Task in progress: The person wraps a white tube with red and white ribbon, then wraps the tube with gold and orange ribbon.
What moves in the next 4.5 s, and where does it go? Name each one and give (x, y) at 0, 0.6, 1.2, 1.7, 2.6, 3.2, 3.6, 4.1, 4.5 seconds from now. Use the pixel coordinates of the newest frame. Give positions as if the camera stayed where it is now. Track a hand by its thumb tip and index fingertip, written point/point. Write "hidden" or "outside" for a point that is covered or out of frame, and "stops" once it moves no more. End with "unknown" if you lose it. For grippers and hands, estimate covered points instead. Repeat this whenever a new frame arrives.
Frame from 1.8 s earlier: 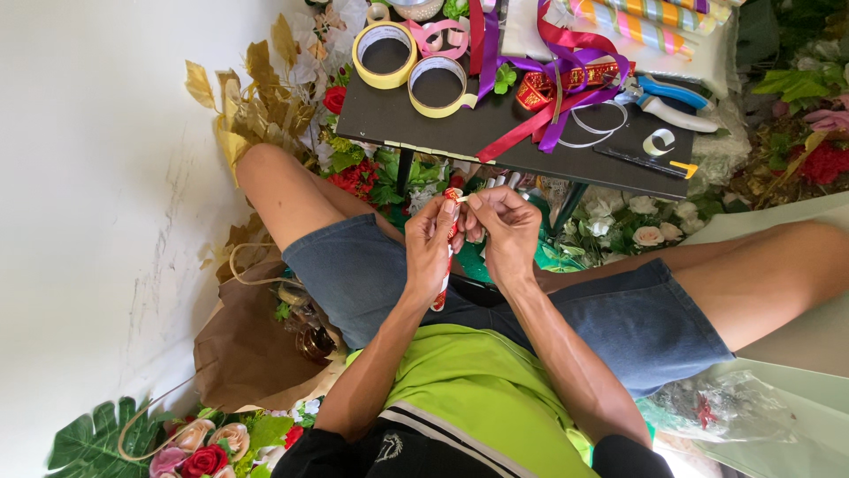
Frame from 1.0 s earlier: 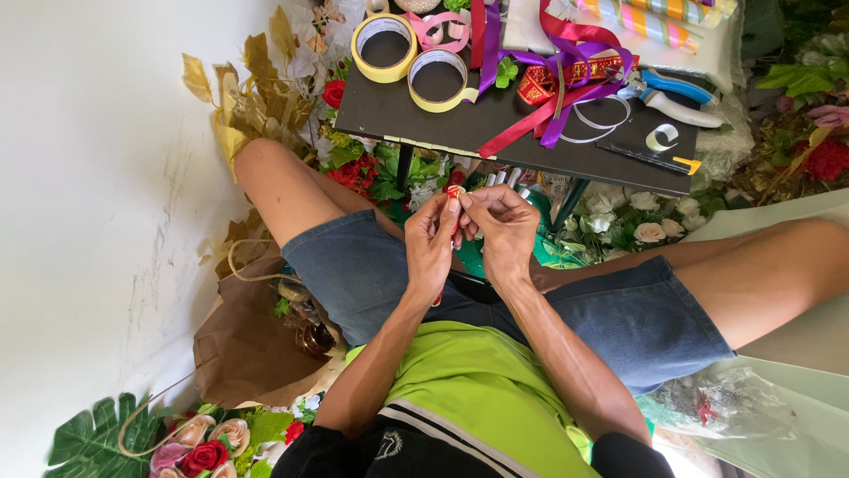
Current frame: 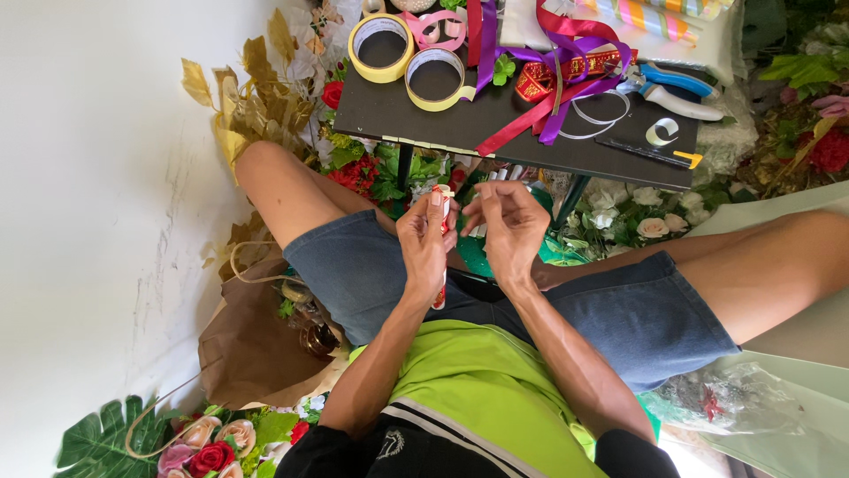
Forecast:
white tube wrapped in red patterned ribbon: (440, 247) (444, 246) (446, 250) (462, 259) (468, 255) (460, 265) (459, 264) (425, 229) (391, 208)
left hand: (436, 194)/(458, 211) (447, 196)/(464, 218) (450, 197)/(467, 218) (471, 207)/(493, 226) (474, 207)/(490, 216) (477, 212)/(483, 213) (484, 217)/(489, 216) (387, 178)/(409, 175) (329, 188)/(349, 173)
right hand: (483, 187)/(473, 190) (461, 197)/(463, 197) (461, 198)/(462, 202) (510, 182)/(471, 178) (493, 185)/(467, 174) (477, 198)/(473, 191) (485, 194)/(476, 207) (483, 189)/(466, 196) (455, 222)/(448, 238)

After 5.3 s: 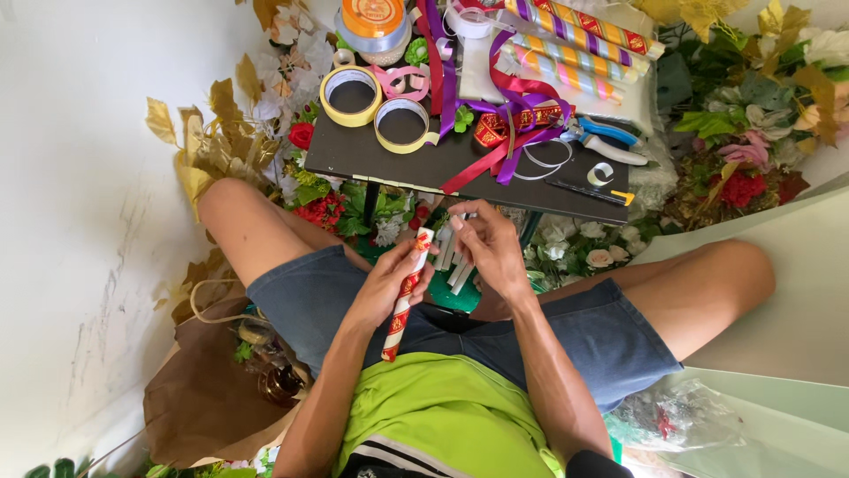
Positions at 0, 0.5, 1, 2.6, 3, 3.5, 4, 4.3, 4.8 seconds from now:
white tube wrapped in red patterned ribbon: (406, 293) (396, 284) (394, 278) (397, 282) (398, 284) (399, 282) (399, 283) (398, 260) (406, 251)
orange ribbon spool: (373, 13) (373, 13) (373, 13) (375, 23) (374, 21) (379, 18) outside (455, 186) (453, 228)
left hand: (421, 254)/(434, 245) (394, 233)/(412, 236) (385, 228)/(402, 232) (390, 232)/(407, 236) (393, 235)/(408, 238) (393, 233)/(409, 237) (389, 229)/(407, 235) (410, 211)/(424, 213) (435, 218)/(431, 213)
right hand: (455, 221)/(449, 211) (426, 257)/(424, 256) (401, 272)/(413, 275) (362, 32)/(374, 7) (359, 35)/outside (363, 25)/outside outside (438, 225)/(446, 155) (441, 265)/(438, 184)

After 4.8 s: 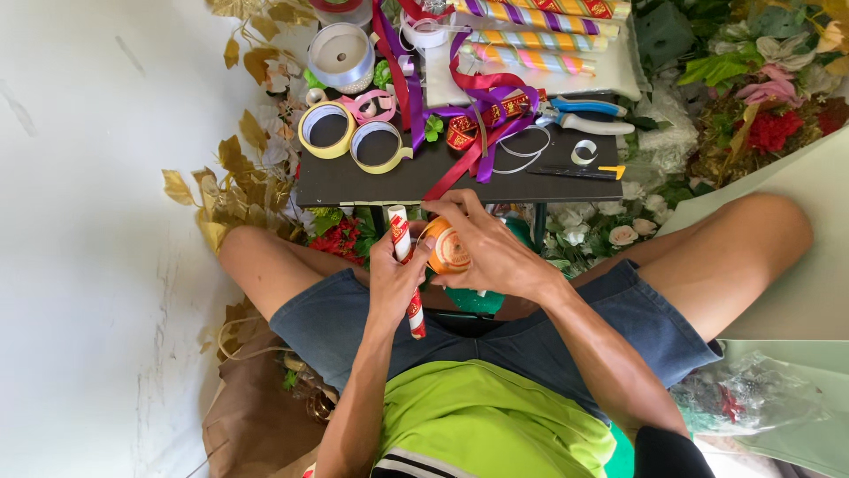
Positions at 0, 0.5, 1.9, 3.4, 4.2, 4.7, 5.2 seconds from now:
white tube wrapped in red patterned ribbon: (407, 272) (404, 273) (245, 293) (412, 286) (405, 286) (385, 258) (446, 308)
orange ribbon spool: (446, 246) (464, 241) (591, 158) (548, 145) stops
left hand: (432, 236)/(429, 231) (416, 230)/(418, 231) (231, 255)/(225, 253) (445, 267)/(426, 241) (435, 259)/(430, 251) (361, 243)/(381, 227) (435, 261)/(434, 226)
right hand: (441, 284)/(426, 204) (459, 242)/(452, 205) (591, 150)/(601, 135) (430, 255)/(427, 254) (439, 250)/(432, 246) (428, 326)/(416, 328) (462, 267)/(454, 265)

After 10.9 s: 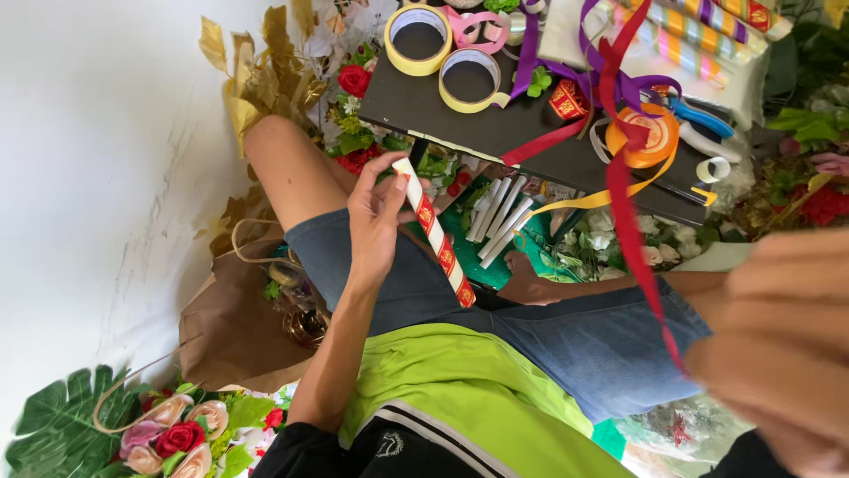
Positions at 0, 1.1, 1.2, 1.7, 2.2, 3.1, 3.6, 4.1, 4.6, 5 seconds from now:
white tube wrapped in red patterned ribbon: (434, 232) (492, 299) (492, 303) (494, 304) (495, 305) (483, 299) (447, 274) (449, 277) (452, 284) (456, 290)
dark red satin ribbon: (621, 199) (482, 262) (484, 265) (491, 265) (500, 255) (484, 239) (438, 218) (446, 222) (453, 228) (461, 236)
left hand: (406, 179)/(408, 158) (492, 241)/(503, 212) (493, 243)/(505, 217) (500, 259)/(505, 218) (499, 259)/(511, 220) (481, 246)/(488, 220) (436, 217)/(440, 192) (445, 226)/(451, 200) (451, 234)/(460, 207) (459, 243)/(470, 215)
right hand: (781, 277)/(756, 214) (497, 245)/(493, 239) (498, 247)/(493, 240) (500, 251)/(498, 242) (506, 243)/(504, 238) (537, 232)/(537, 237) (519, 184)/(510, 189) (510, 169)/(507, 173) (519, 164)/(516, 170) (504, 232)/(500, 234)

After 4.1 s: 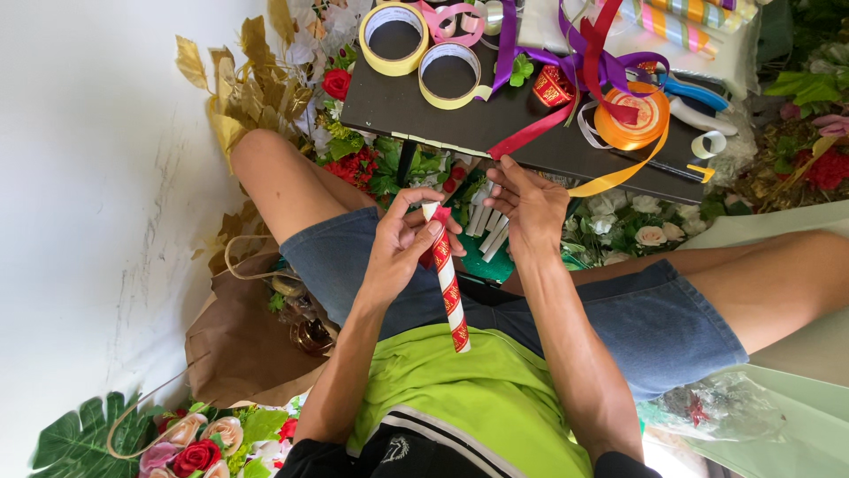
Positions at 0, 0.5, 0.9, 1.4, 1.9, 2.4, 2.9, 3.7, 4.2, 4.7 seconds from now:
white tube wrapped in red patterned ribbon: (447, 276) (451, 283) (455, 289) (456, 291) (458, 291) (461, 293) (462, 293) (468, 296) (445, 249) (459, 226)
dark red satin ribbon: (439, 220) (447, 226) (455, 234) (456, 243) (458, 246) (461, 249) (462, 250) (471, 260) (421, 227) (434, 207)
left hand: (438, 225)/(443, 198) (446, 233)/(452, 204) (454, 240)/(463, 212) (457, 246)/(466, 213) (463, 250)/(471, 217) (465, 252)/(474, 217) (466, 256)/(475, 213) (477, 264)/(484, 199) (420, 205)/(410, 165) (438, 209)/(440, 214)
right hand: (501, 159)/(499, 163) (510, 154)/(508, 160) (500, 225)/(496, 228) (465, 236)/(468, 238) (463, 235)/(469, 234) (462, 237)/(471, 233) (462, 241)/(469, 222) (469, 259)/(463, 239) (450, 265)/(440, 247) (467, 239)/(458, 241)

